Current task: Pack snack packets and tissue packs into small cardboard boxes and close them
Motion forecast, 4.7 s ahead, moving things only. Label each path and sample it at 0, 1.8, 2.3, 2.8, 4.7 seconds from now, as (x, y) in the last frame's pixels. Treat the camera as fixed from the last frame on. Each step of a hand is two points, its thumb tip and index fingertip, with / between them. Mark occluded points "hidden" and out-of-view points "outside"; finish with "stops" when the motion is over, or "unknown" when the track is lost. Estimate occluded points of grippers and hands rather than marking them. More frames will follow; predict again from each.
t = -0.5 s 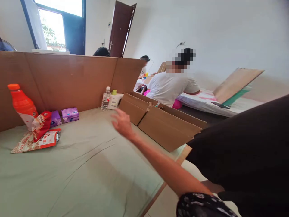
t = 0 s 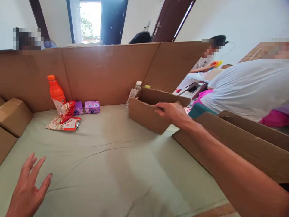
small cardboard box with torn flaps: (154, 110) hidden hidden (54, 173) (67, 172)
flat white and red snack pouch: (63, 124) (111, 140) (118, 132) (39, 117) (58, 179)
right hand: (146, 109)/(146, 114) (126, 148)/(124, 140) (127, 134)/(127, 135) (62, 151)/(68, 153) (79, 176)/(79, 175)

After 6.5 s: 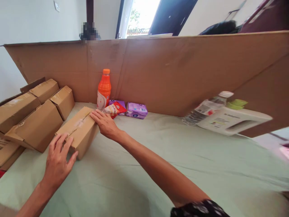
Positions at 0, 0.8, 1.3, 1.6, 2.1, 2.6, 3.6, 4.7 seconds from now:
small cardboard box with torn flaps: (80, 130) (74, 101) stops
small cardboard box with notched side flaps: hidden hidden hidden outside (154, 167) (153, 169) (155, 160) (151, 160)
small red snack packet: (114, 109) (114, 109) (114, 109) (114, 109) (114, 109) (114, 109) outside (128, 158)
right hand: (100, 122)/(89, 116) (98, 136)/(94, 128) outside (286, 178)/outside (153, 186)/(146, 171) (168, 113)/(161, 115) (228, 127)/(220, 124) (145, 155)/(142, 157)

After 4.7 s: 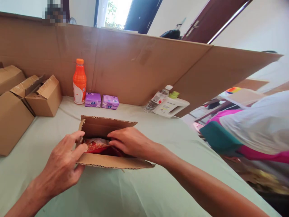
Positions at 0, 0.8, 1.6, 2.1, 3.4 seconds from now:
small cardboard box with notched side flaps: (109, 143) (108, 143) (60, 146) (26, 128) (31, 132)
left hand: (77, 155)/(86, 150) (81, 142)/(87, 133) (39, 171)/(44, 158) (25, 146)/(16, 133) (35, 165)/(17, 157)
right hand: (112, 141)/(110, 143) (130, 146)/(122, 134) (90, 139)/(78, 133) (53, 127)/(52, 117) (57, 153)/(54, 146)

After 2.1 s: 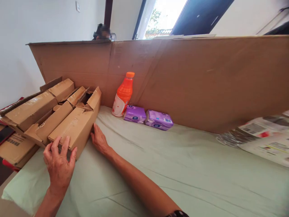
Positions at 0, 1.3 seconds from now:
left hand: (72, 149)/(70, 135) (74, 167)/(62, 155)
right hand: (92, 133)/(91, 122) (94, 162)/(91, 152)

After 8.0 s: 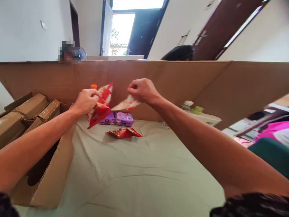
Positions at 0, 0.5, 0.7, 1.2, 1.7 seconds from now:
flat white and red snack pouch: (126, 104) (147, 140) stops
red-edged snack packet: (101, 106) (113, 133) stops
long taped cardboard box: (9, 125) (9, 125) (9, 125) (9, 125) outside
small taped cardboard box: (50, 111) (50, 111) (50, 111) (50, 111) (47, 118)
right hand: (130, 91)/(128, 94) (90, 130)/(89, 126) (80, 147)/(76, 143) (76, 143)/(73, 141) (40, 116)/(44, 118)

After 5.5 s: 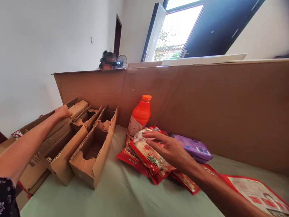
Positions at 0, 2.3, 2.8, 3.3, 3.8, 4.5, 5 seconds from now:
small cardboard box with notched side flaps: (92, 154) (92, 154) (92, 154) (92, 154) (108, 186) outside outside
flat white and red snack pouch: (255, 194) (255, 194) outside outside outside stops
red and white snack bag with yellow label: (151, 154) (163, 145) stops
purple tissue pack: hidden (201, 136) (225, 139) stops
long taped cardboard box: (50, 130) (60, 133) (60, 133) (60, 133) (60, 133) hidden hidden
right hand: (146, 141)/(141, 138) (190, 138)/(187, 130) outside outside outside outside outside

